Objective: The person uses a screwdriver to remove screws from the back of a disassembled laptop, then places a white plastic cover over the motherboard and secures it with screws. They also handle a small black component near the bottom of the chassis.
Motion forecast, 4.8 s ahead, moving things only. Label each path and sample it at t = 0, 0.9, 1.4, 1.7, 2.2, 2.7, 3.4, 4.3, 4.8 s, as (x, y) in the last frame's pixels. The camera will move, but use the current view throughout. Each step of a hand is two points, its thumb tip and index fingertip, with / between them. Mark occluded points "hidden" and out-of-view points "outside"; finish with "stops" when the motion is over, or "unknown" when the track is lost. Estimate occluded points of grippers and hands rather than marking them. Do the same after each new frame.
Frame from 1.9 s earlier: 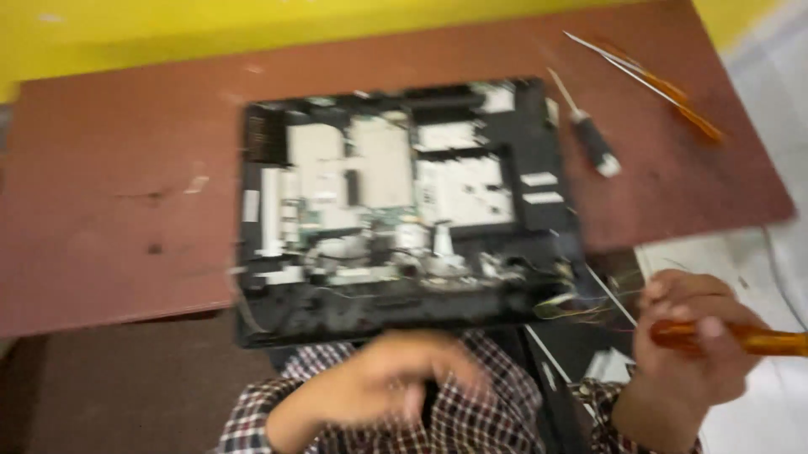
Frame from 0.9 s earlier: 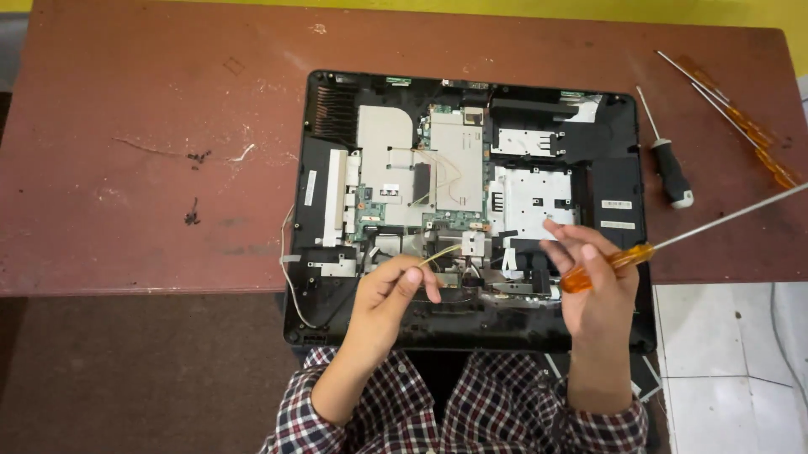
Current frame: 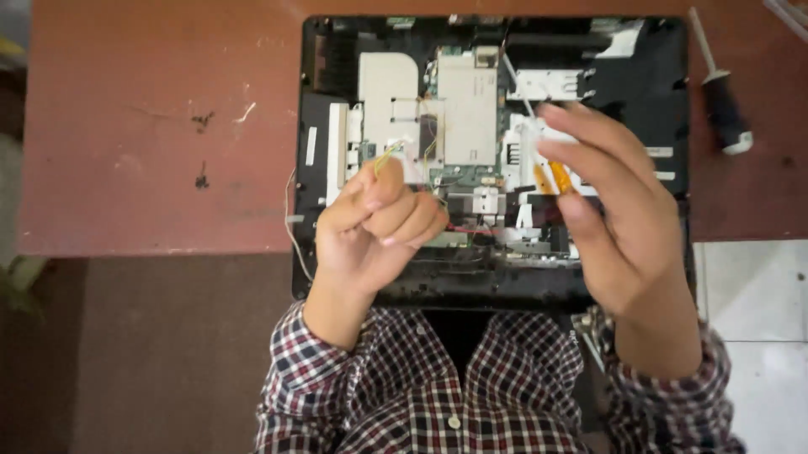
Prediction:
thin multicolored cable with white connector: (384, 160) (415, 163) (466, 196) (468, 216) (482, 209) (459, 248) (444, 240) stops
left hand: (381, 197)/(365, 221) (427, 194)/(411, 209) (444, 212)/(455, 171) (467, 212)/(470, 204) (475, 209)/(482, 202) (430, 256)/(431, 234) (424, 245)/(419, 236) (352, 240)/(337, 219) (364, 241)/(354, 212)
right hand: (572, 196)/(537, 149) (394, 163)/(392, 148) (472, 187)/(459, 216) (479, 202)/(468, 195) (496, 213)/(481, 207) (464, 250)/(465, 250) (453, 245)/(455, 246) stops

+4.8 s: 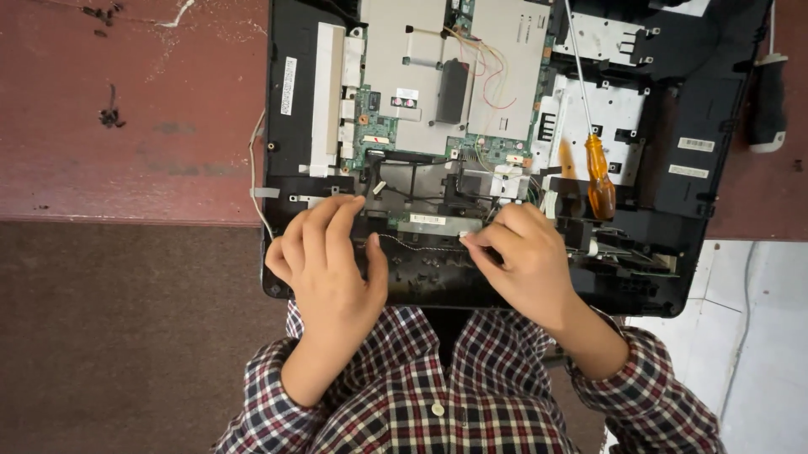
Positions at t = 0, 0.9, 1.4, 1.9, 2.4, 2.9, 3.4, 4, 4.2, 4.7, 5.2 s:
black cable with white connector: (380, 188) (376, 197) (385, 197) (395, 209) (398, 210) (399, 219) hidden hidden hidden hidden (393, 173)
left hand: (365, 232)/(359, 200) (385, 241)/(364, 218) (387, 239)/(384, 240) (391, 234)/(386, 237) (396, 227)/(395, 232) (394, 222)/(395, 227) (395, 228)/(392, 237) (381, 219)/(383, 237) (377, 218)/(382, 240) (384, 211)/(381, 230) (400, 226)/(389, 246)
right hand: (469, 237)/(476, 245) (389, 198)/(378, 188) (404, 199)/(389, 208) (402, 203)/(403, 194) (401, 209)/(389, 208) (407, 210)/(405, 221) (393, 163)/(371, 169) (367, 176)/(369, 173) (357, 168)/(362, 166) (369, 149)/(364, 148) (374, 152)/(372, 135)

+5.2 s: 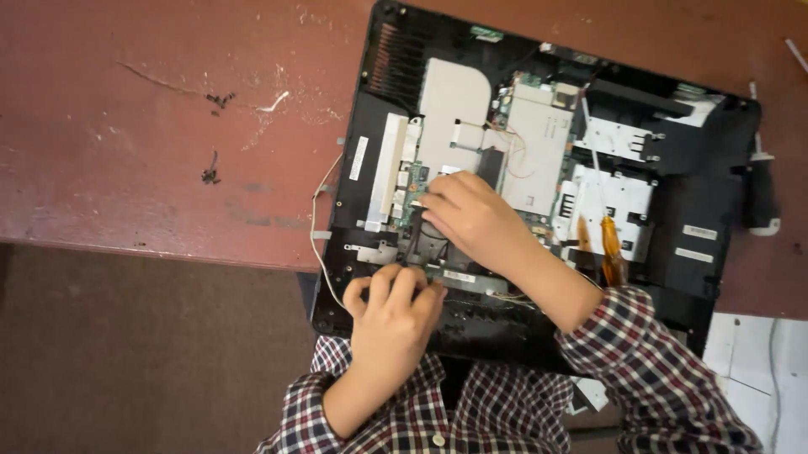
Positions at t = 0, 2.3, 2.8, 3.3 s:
square silver optical drive with white label: (590, 395) (590, 395) (616, 369) (639, 382)
right hand: (423, 214)/(423, 201) (585, 384)/(601, 397) (588, 389)/(583, 356) (638, 424)/(631, 405)

